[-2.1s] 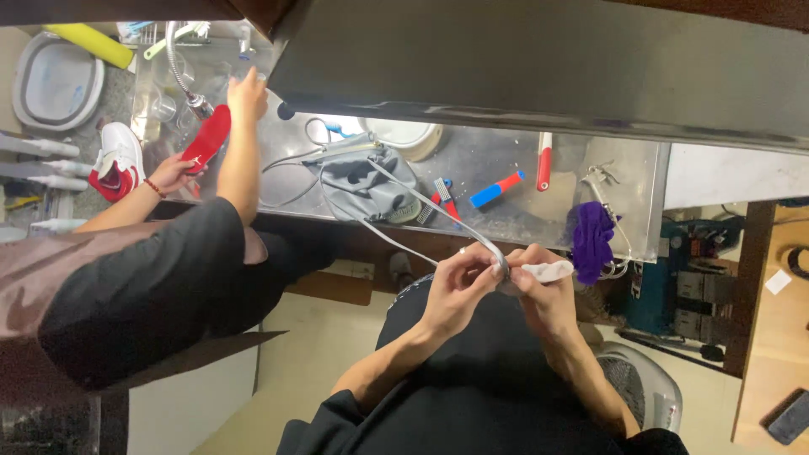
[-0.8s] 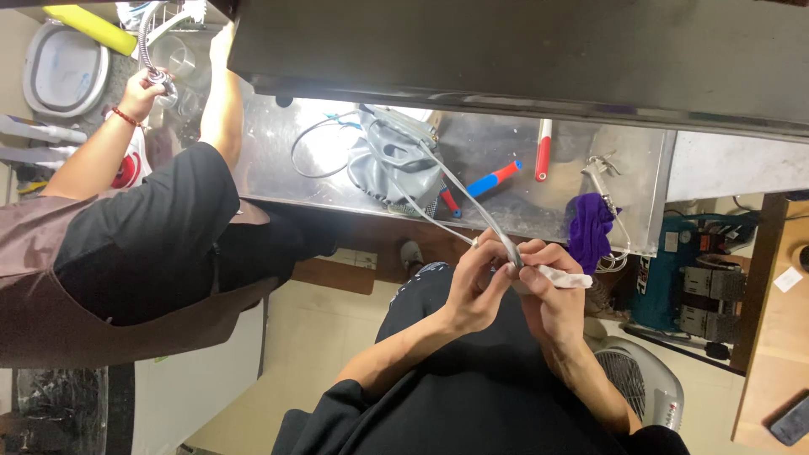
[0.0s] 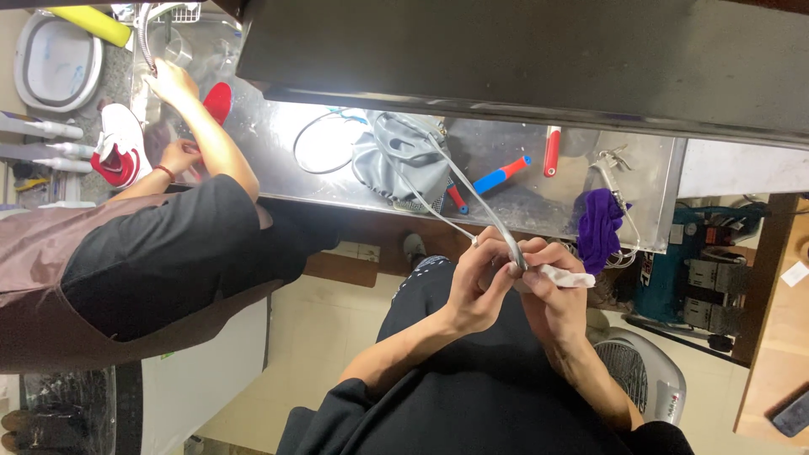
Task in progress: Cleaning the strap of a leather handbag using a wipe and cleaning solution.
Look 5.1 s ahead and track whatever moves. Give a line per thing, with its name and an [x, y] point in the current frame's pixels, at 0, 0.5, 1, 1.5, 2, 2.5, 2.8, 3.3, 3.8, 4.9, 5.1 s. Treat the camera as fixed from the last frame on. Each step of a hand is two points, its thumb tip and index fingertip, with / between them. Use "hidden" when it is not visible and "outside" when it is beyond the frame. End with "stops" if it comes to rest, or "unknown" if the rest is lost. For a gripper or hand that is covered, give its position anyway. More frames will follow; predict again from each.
white wipe: [566, 277] [565, 280] [566, 281] [578, 290] [574, 285] [564, 289] [562, 289] [561, 287] [560, 282] [556, 288] [565, 280]
left hand: [516, 265]/[517, 262] [516, 269]/[517, 263] [514, 273]/[515, 268] [514, 269]/[511, 262] [519, 267]/[515, 258] [515, 271]/[511, 263] [512, 271]/[509, 264] [507, 272]/[505, 269] [503, 270]/[502, 264] [507, 276]/[505, 273] [502, 271]/[503, 273]

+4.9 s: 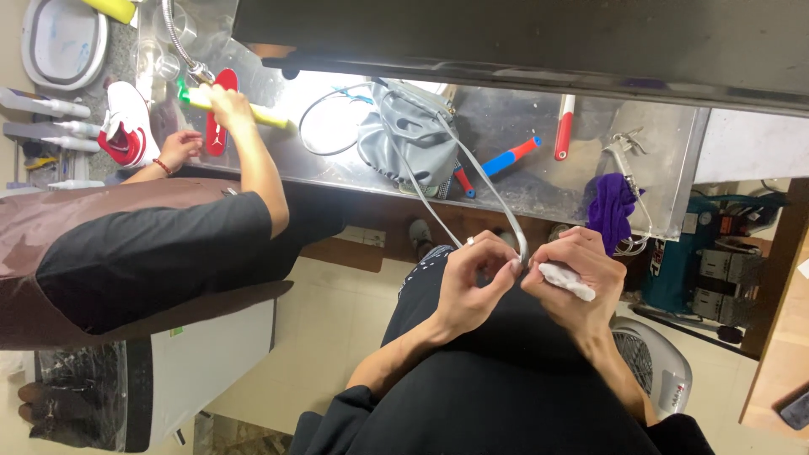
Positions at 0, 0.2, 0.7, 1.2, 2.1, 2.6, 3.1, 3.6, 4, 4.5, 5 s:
white wipe: [566, 281] [577, 273] [526, 275] [530, 277] [525, 282] [525, 288] [561, 240] [537, 271] [540, 275] [541, 265] [538, 264]
left hand: [516, 267]/[513, 264] [511, 262]/[512, 264] [510, 260]/[516, 263] [508, 266]/[516, 267] [504, 271]/[515, 272] [503, 276]/[515, 276] [499, 278]/[507, 283] stops
right hand: [530, 264]/[540, 260] [535, 257]/[546, 252] [523, 284]/[529, 269] [533, 275]/[524, 270] [532, 265]/[513, 265] [526, 278]/[508, 289] [549, 256]/[545, 247] [513, 287]/[516, 288] [524, 283]/[517, 283] [519, 292]/[516, 292] [526, 277]/[521, 275]

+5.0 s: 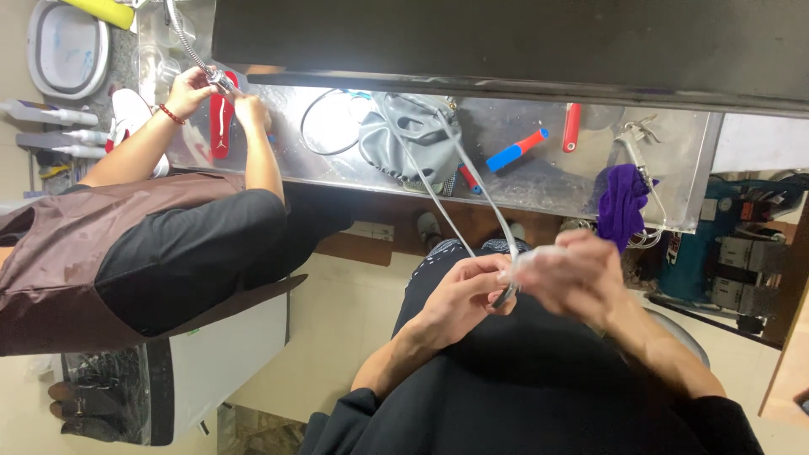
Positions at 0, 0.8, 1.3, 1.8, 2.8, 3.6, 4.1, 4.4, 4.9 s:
white wipe: [537, 260] [546, 263] [540, 273] [545, 240] [510, 240] [523, 243] [522, 227] [523, 248] [528, 258]
left hand: [503, 279]/[508, 283] [500, 273]/[506, 279] [503, 268]/[506, 276] [505, 262]/[514, 264] [492, 259]/[502, 266] [486, 259]/[484, 247] [488, 252]/[501, 253] [498, 260]/[508, 248] [503, 261]/[515, 254]
right hand: [527, 274]/[520, 273] [526, 297]/[528, 299] [535, 269]/[514, 278] [540, 250]/[544, 241] [512, 258]/[503, 242] [505, 251]/[505, 245] [527, 228]/[522, 220] [520, 249]/[516, 241] [531, 281]/[518, 259]

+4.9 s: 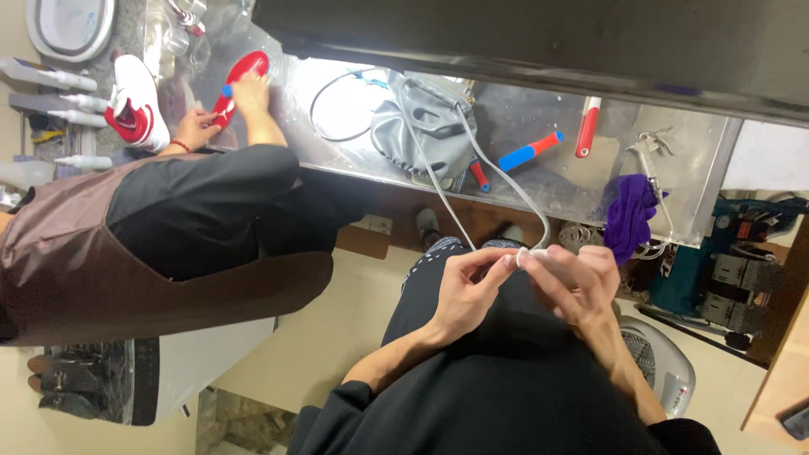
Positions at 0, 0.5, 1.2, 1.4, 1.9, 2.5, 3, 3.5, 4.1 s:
white wipe: [536, 258] [536, 252] [544, 249] [539, 251] [558, 247] [534, 243] [519, 251] [525, 251] [548, 245]
right hand: [537, 282]/[527, 259] [532, 262]/[520, 254] [532, 264]/[528, 259] [530, 267]/[523, 265] [554, 256]/[541, 251] [538, 248]/[555, 236] [518, 265]/[517, 248] [530, 270]/[528, 244] [557, 264]/[554, 235]

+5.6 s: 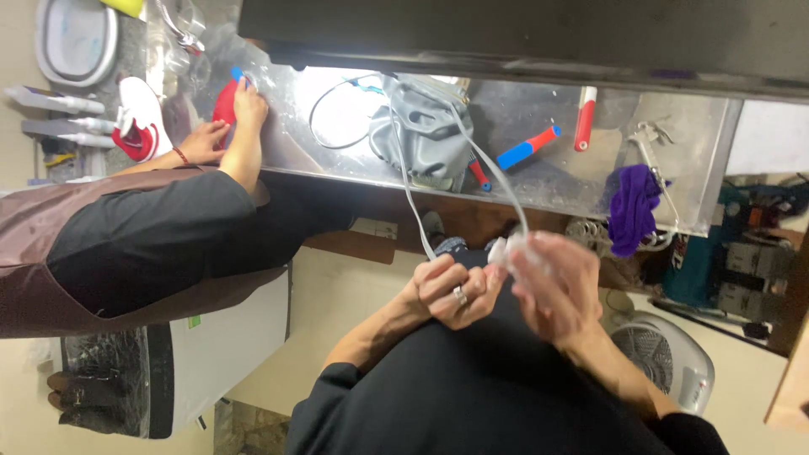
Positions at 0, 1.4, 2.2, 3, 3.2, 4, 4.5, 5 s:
white wipe: [516, 253] [550, 235] [534, 255] [535, 259] [535, 259] [592, 236] [574, 228] [563, 222]
left hand: [497, 264]/[497, 271] [496, 264]/[494, 265] [507, 267]/[502, 277] [506, 272]/[500, 286] [508, 273]/[501, 285] [523, 249]/[531, 241] [530, 257]/[547, 244] [525, 253]/[544, 235]
right hand: [521, 264]/[524, 239] [561, 245]/[559, 217] [523, 272]/[523, 250] [518, 281]/[520, 256] [523, 280]/[520, 257] [592, 250]/[589, 235] [577, 237]/[574, 218] [589, 213]/[567, 201]

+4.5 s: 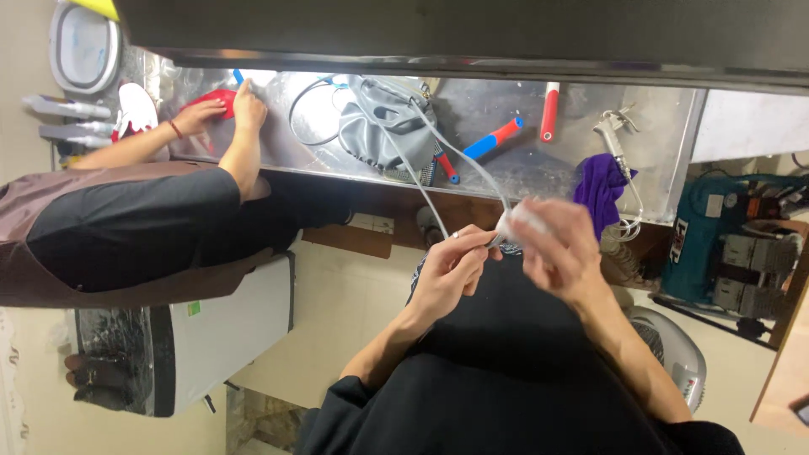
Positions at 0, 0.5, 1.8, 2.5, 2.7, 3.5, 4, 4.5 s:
grey leather handbag with strap: [388, 129] [381, 125] [370, 124] [363, 119] [373, 120] [383, 123] [378, 114] [377, 110]
white wipe: [522, 224] [521, 218] [456, 219] [480, 220] [496, 216] [488, 251] [504, 251] [517, 212]
left hand: [481, 252]/[498, 239] [475, 248]/[495, 231] [416, 246]/[419, 237] [420, 254]/[426, 234] [435, 250]/[438, 241] [454, 166]/[460, 159] [462, 187]/[471, 180] [461, 199]/[468, 188]
right hand: [528, 233]/[519, 213] [545, 210]/[525, 198] [471, 230]/[450, 197] [520, 199]/[459, 193] [478, 215]/[476, 202] [481, 246]/[472, 228] [499, 242]/[485, 228] [547, 206]/[510, 187]

